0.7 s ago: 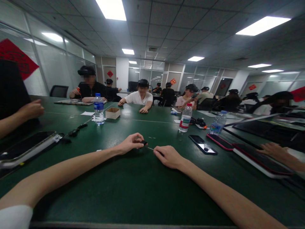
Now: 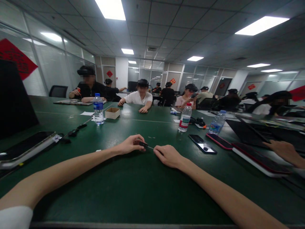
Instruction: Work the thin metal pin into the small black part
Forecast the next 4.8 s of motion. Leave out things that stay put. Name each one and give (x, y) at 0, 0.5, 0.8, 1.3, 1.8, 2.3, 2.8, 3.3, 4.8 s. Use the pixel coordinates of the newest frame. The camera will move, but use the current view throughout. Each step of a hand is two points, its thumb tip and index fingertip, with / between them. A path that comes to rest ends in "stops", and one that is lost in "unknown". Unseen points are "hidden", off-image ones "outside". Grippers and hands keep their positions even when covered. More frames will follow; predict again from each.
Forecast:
small black casing piece: (143, 144) (143, 144) (143, 145) (143, 145) (142, 141) (142, 141) (141, 144) (142, 146) (140, 150)
left hand: (160, 146)/(160, 141) (160, 146)/(163, 143) (160, 146)/(163, 144) (159, 146)/(162, 145) (158, 143)/(161, 142) (159, 142)/(161, 141) (158, 144)/(159, 142) (159, 145)/(161, 143) (156, 150)/(159, 148)

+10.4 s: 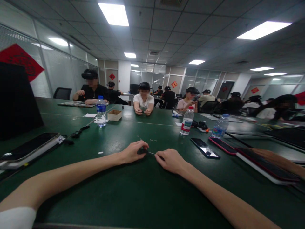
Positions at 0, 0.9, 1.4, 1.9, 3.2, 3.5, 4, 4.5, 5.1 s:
thin metal pin tool with dark handle: (154, 155) (153, 156) (152, 155) (150, 157) (154, 151) (153, 155) (148, 159) (150, 156) (151, 157)
left hand: (159, 152)/(163, 147) (162, 153)/(164, 149) (162, 154)/(164, 149) (163, 157)/(164, 150) (162, 144)/(165, 146) (162, 148)/(164, 149) (163, 147)/(164, 149) (162, 148)/(161, 144) (161, 142)/(162, 144)
right hand: (171, 154)/(172, 157) (170, 155)/(171, 158) (169, 155)/(170, 158) (166, 157)/(167, 160) (170, 152)/(171, 155) (170, 155)/(170, 157) (165, 159)/(169, 161) (167, 157)/(168, 158) (168, 157)/(167, 158)

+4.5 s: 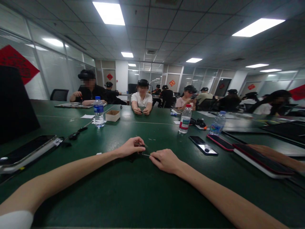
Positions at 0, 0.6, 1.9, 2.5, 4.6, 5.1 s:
oblong black plastic part: (137, 145) hidden (131, 159) (80, 161) hidden hidden
left hand: (161, 147)/(159, 143) (159, 141)/(161, 143) (149, 158)/(150, 153) (96, 162)/(105, 155) unknown

